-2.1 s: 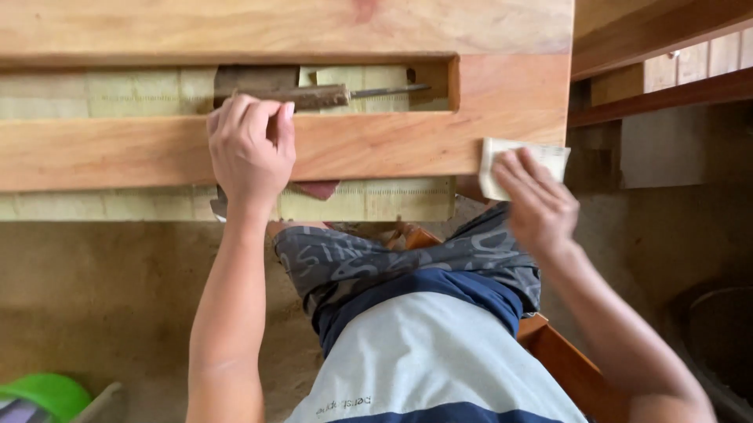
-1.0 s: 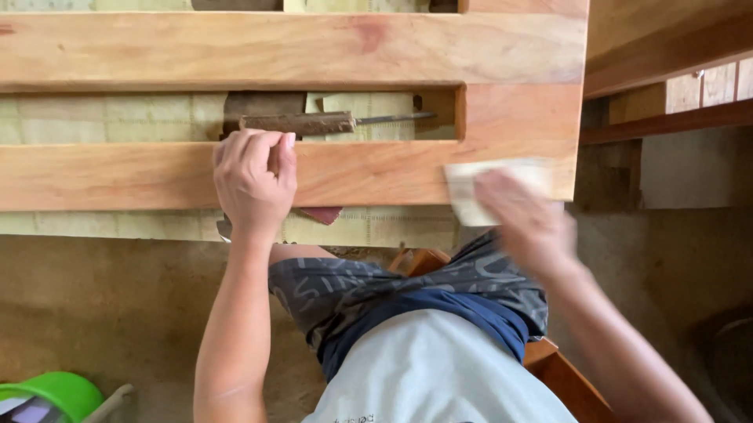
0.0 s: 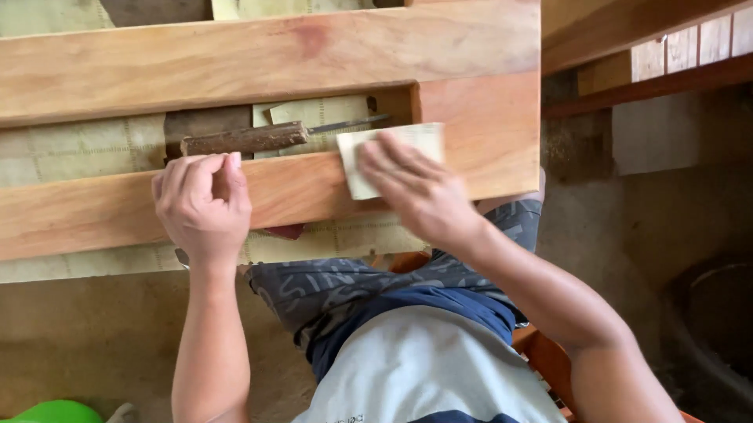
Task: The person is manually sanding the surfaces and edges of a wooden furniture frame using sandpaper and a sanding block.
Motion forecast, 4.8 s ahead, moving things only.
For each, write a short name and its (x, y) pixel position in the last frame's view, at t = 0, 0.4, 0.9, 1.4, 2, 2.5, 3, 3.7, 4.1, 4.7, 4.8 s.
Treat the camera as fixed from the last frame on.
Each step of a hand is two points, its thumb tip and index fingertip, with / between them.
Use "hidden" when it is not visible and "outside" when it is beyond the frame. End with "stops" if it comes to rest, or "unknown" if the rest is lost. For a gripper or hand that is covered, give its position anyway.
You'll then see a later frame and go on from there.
folded sandpaper with cream backing: (392, 160) (537, 170) (489, 113) (413, 90) (486, 91) (414, 107) (498, 88) (498, 98) (486, 89) (506, 94) (481, 100)
left hand: (232, 157)/(228, 167) (408, 205)/(401, 148) (497, 139)/(518, 120) (432, 117)/(460, 99) (486, 114)/(508, 101) (459, 131)/(470, 105) (504, 108)/(523, 93) (498, 118)/(521, 100) (491, 113)/(509, 98) (512, 119)/(529, 107) (489, 124)/(506, 114)
right hand: (410, 179)/(382, 169) (539, 178)/(536, 175) (511, 247)/(528, 244) (507, 282)/(509, 281) (501, 275)/(504, 274) (503, 271)/(504, 270) (499, 272)/(501, 271) (499, 271)/(503, 269) (501, 265)/(504, 263) stops

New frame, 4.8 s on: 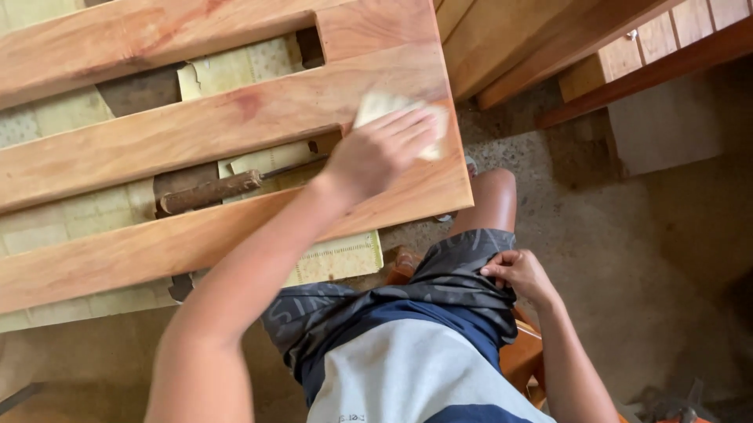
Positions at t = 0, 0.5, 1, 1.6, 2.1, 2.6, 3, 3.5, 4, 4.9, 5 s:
folded sandpaper with cream backing: (400, 126) (359, 150) (415, 141) (418, 151) (568, 194) (477, 139) (449, 132) (354, 147) (368, 140) (345, 160) (394, 150)
left hand: (411, 146)/(427, 135) (390, 157)/(408, 146) (423, 165)/(439, 153) (432, 173)/(445, 160) (559, 221)/(559, 220) (371, 207)/(363, 187) (319, 200)/(314, 182) (315, 200)/(309, 183) (323, 194)/(316, 195) stops
right hand: (483, 274)/(487, 273) (484, 270)/(488, 270) (480, 269)/(484, 267) (482, 263)/(485, 263) (508, 242)/(515, 219) (482, 160)/(457, 145) (447, 149)/(418, 145) (374, 162)/(351, 159) (374, 160)/(354, 146) (358, 172)/(329, 175) (417, 157)/(379, 159)

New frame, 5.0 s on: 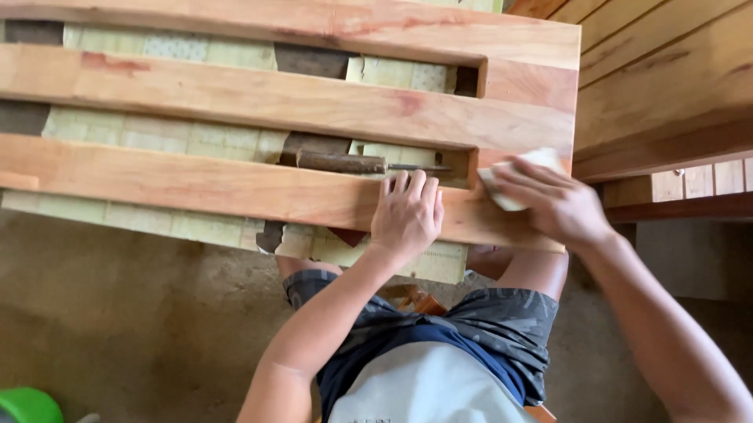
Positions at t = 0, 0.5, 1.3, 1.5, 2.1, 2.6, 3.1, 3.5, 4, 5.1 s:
folded sandpaper with cream backing: (522, 179) (540, 178) (503, 172) (554, 180) (568, 181) (521, 178) (509, 166) (555, 167) (501, 160) (504, 187)
right hand: (541, 190)/(505, 182) (533, 189)/(502, 175) (516, 184)/(488, 174) (545, 187)/(514, 175) (564, 196)/(535, 183) (518, 196)/(495, 182) (512, 184)/(489, 173) (549, 182)/(522, 173) (505, 175)/(485, 166) (511, 200)/(486, 190)

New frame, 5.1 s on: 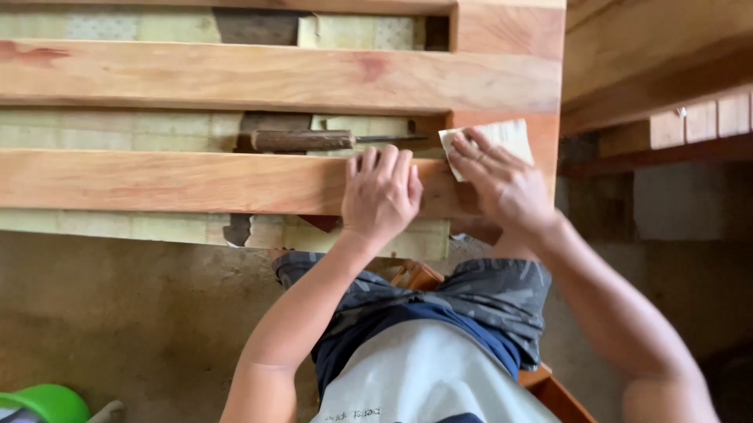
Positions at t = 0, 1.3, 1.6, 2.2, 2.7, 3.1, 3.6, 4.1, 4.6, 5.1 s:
folded sandpaper with cream backing: (486, 149) (478, 144) (486, 139) (540, 149) (552, 148) (521, 146) (563, 155) (499, 140) (567, 143) (487, 141)
right hand: (495, 164)/(467, 154) (474, 164)/(453, 157) (477, 162)/(456, 156) (531, 164)/(503, 146) (534, 164)/(514, 149) (520, 166)/(492, 143) (518, 166)/(503, 149) (480, 167)/(462, 149) (524, 168)/(510, 158) (473, 167)/(455, 163)

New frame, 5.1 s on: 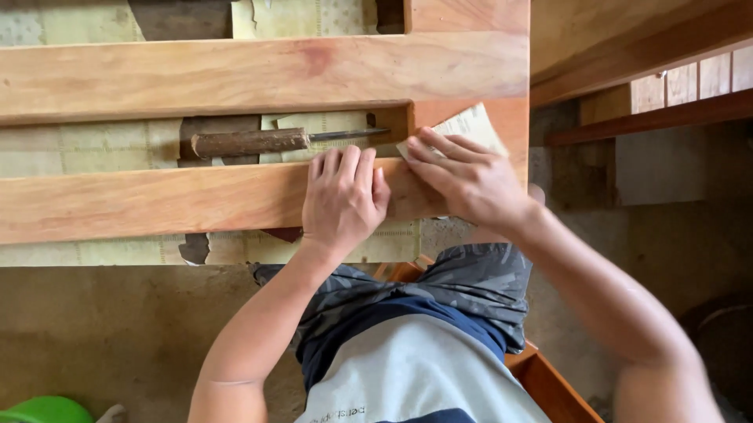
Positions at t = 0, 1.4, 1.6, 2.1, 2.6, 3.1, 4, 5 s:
folded sandpaper with cream backing: (454, 139) (502, 137) (513, 114) (541, 120) (533, 121) (521, 125) (525, 133) (557, 119)
left hand: (378, 173)/(372, 152) (378, 173)/(373, 152) (379, 175)/(375, 150) outside (482, 60)/(459, 34) (398, 156)/(395, 121) unknown
right hand: (441, 168)/(423, 164) (472, 148)/(452, 128) (483, 137)/(459, 116) (518, 144)/(506, 115) (513, 142)/(499, 122) (505, 145)/(475, 123) (496, 144)/(488, 124) (536, 134)/(503, 113)

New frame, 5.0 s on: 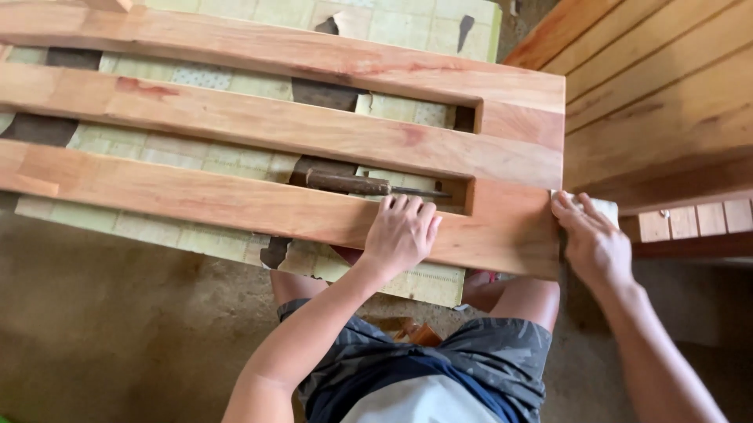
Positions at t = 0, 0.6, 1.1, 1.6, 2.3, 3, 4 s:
folded sandpaper with cream backing: (585, 211) (531, 193) (542, 196) (550, 196) (545, 186) (470, 252) (497, 188)
left hand: (439, 218)/(430, 215) (437, 219)/(431, 213) (435, 218)/(429, 217) (439, 220)/(434, 220) (438, 216)/(437, 211) (477, 255)/(507, 242) (520, 202)/(534, 201)
right hand: (568, 221)/(542, 200) (512, 210)/(491, 200) (527, 210)/(509, 194) (536, 216)/(511, 204) (540, 209)/(509, 192) (555, 301)/(554, 295) (564, 262)/(538, 250)

